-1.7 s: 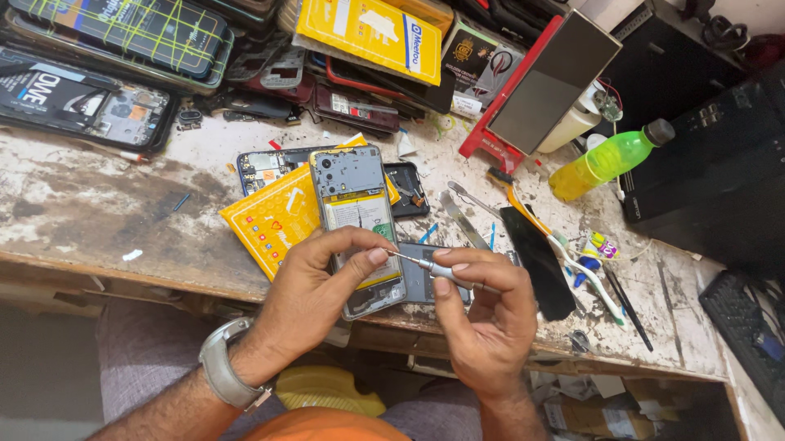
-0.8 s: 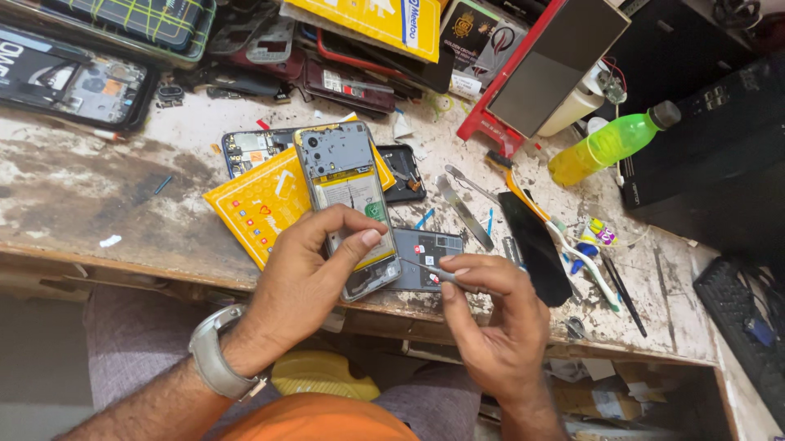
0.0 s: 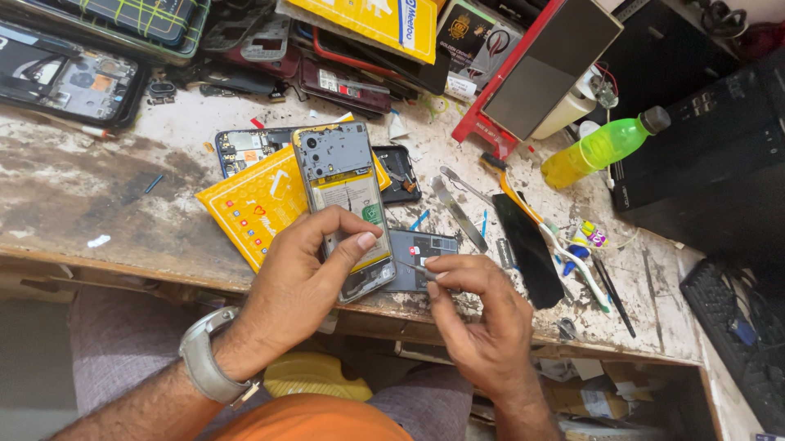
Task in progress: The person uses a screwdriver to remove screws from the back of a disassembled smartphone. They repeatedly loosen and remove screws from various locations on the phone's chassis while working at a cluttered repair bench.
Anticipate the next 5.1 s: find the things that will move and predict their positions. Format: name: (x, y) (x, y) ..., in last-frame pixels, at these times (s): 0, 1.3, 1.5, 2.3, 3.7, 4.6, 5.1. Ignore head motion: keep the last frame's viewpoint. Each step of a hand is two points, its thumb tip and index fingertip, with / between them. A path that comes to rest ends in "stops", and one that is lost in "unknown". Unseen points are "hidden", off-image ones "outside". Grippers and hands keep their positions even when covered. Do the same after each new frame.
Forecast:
opened smartphone with exposed yellow-edged battery: (345, 211) (339, 198) (337, 198) (334, 198) (342, 216) stops
small silver precision screwdriver: (439, 278) (430, 252) (428, 249) (427, 242) (414, 240) (419, 243) (420, 244)
left hand: (367, 242)/(368, 235) (362, 236)/(365, 234) (361, 235)/(363, 232) (358, 232)/(362, 230) (349, 227)/(362, 232) (353, 232)/(361, 232) (354, 231)/(360, 231)
right hand: (434, 287)/(448, 278) (437, 279)/(454, 265) (435, 269)/(454, 258) (423, 273)/(425, 241) (414, 254)/(428, 233) (420, 258)/(435, 237) (419, 259)/(432, 239)

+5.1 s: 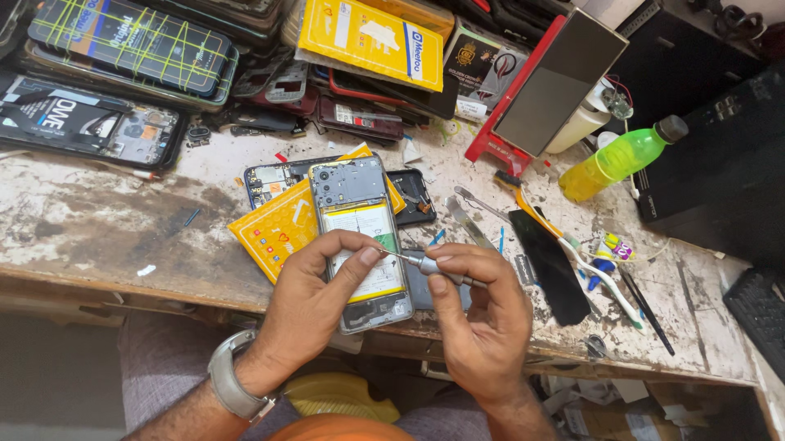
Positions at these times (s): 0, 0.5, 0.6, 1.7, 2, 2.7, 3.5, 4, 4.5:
small silver precision screwdriver: (432, 267) (397, 264) (397, 265) (424, 272) (458, 262) (441, 296) (430, 288) (449, 295) (448, 297)
right hand: (432, 281)/(443, 262) (404, 300)/(408, 291) (407, 300)/(412, 290) (434, 290)/(446, 278) (457, 282)/(471, 270) (448, 309)/(456, 297) (439, 305)/(439, 289) (451, 310)/(462, 302) (452, 312)/(463, 304)

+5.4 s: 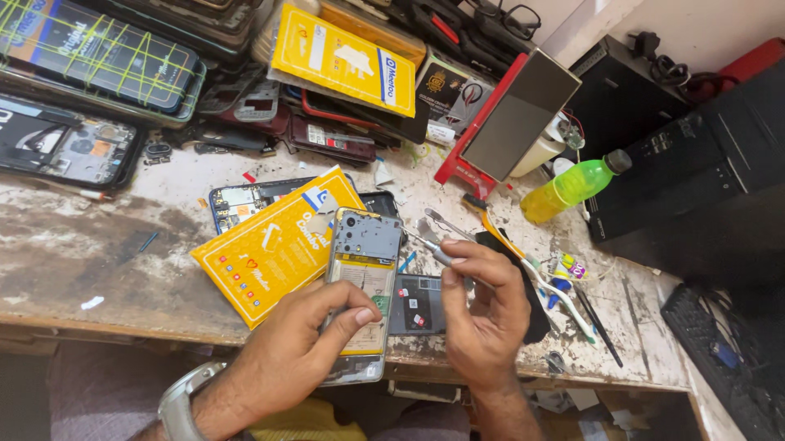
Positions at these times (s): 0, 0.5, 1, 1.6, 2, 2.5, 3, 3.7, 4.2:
small silver precision screwdriver: (443, 256) (413, 247) (412, 247) (413, 247) (412, 247) (412, 248) (412, 247) (401, 223) (397, 215)
right hand: (448, 275)/(460, 264) (418, 265)/(427, 256) (415, 266)/(424, 256) (418, 267)/(427, 258) (418, 266)/(426, 258) (418, 267)/(426, 257) (420, 265)/(426, 252) (400, 230)/(420, 212) (403, 231)/(428, 219)

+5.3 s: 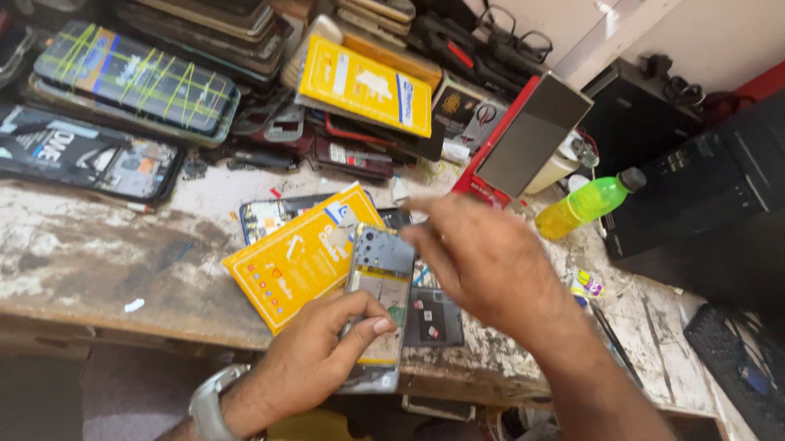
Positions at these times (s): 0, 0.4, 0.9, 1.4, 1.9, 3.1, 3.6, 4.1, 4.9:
opened smartphone with exposed yellow-edged battery: (375, 309) (373, 312) (364, 301) (363, 297) (365, 293) (363, 294) (364, 293) (378, 307) (380, 313)
small silver precision screwdriver: (417, 220) (453, 251) (451, 348) (415, 333) (426, 332) (399, 327) (400, 327) (491, 288) (472, 274)
left hand: (383, 327)/(378, 329) (377, 326)/(381, 333) (358, 298)/(371, 314) (356, 294)/(369, 310) (367, 299)/(370, 312) (363, 294)/(375, 309) (360, 291)/(377, 307) (380, 330)/(396, 309) (381, 340)/(400, 323)
right hand: (409, 242)/(405, 209) (441, 262)/(449, 238) (442, 355)/(463, 335) (408, 342)/(427, 326) (416, 341)/(432, 320) (404, 344)/(419, 334) (402, 343)/(420, 336) (471, 293)/(488, 275) (466, 282)/(475, 268)

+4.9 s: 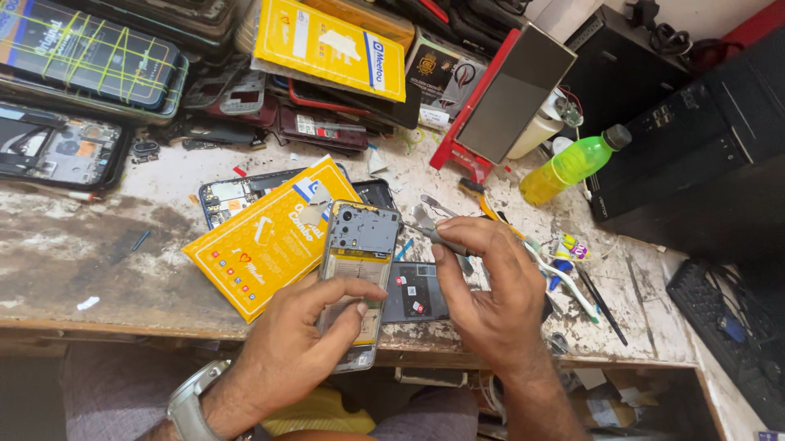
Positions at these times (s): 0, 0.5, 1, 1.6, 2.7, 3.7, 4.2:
opened smartphone with exposed yellow-edged battery: (353, 287) (351, 284) (352, 290) (349, 282) (339, 267) stops
small silver precision screwdriver: (446, 240) (441, 219) (435, 225) (446, 211) (461, 296) (442, 289) (429, 296)
left hand: (355, 314)/(375, 296) (355, 312)/(371, 297) (352, 307)/(372, 290) (352, 306)/(369, 291) (351, 293)/(365, 279) (351, 273)/(372, 269) (360, 284)/(364, 283)
right hand: (441, 249)/(449, 234) (437, 233)/(453, 213) (436, 231)/(455, 212) (423, 222)/(422, 194) (454, 299)/(465, 273) (436, 294)/(453, 271) (420, 299)/(435, 274)

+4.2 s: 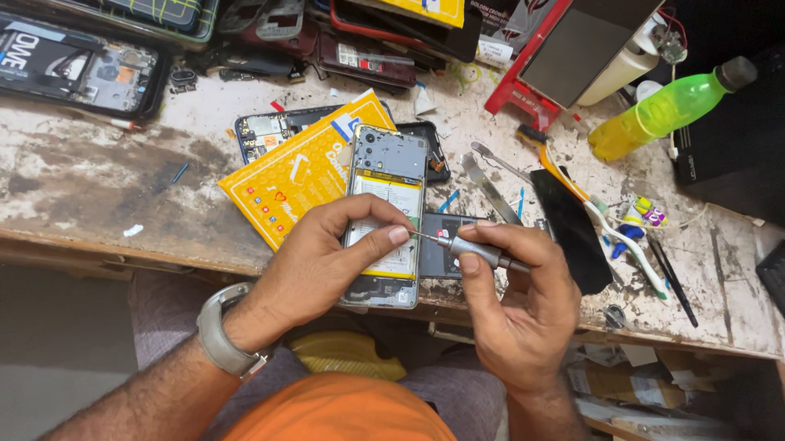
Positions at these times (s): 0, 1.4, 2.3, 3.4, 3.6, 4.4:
opened smartphone with exposed yellow-edged battery: (384, 217) (385, 217) (382, 218) (377, 200) stops
small silver precision screwdriver: (478, 252) (470, 254) (448, 251) (455, 279) (446, 276) (436, 283)
left hand: (401, 235)/(405, 235) (395, 227)/(405, 232) stops
right hand: (467, 256)/(487, 228) (461, 265)/(481, 237) (448, 267)/(465, 248) (460, 291)/(465, 275) (457, 296)/(458, 279) (453, 300)/(451, 284)

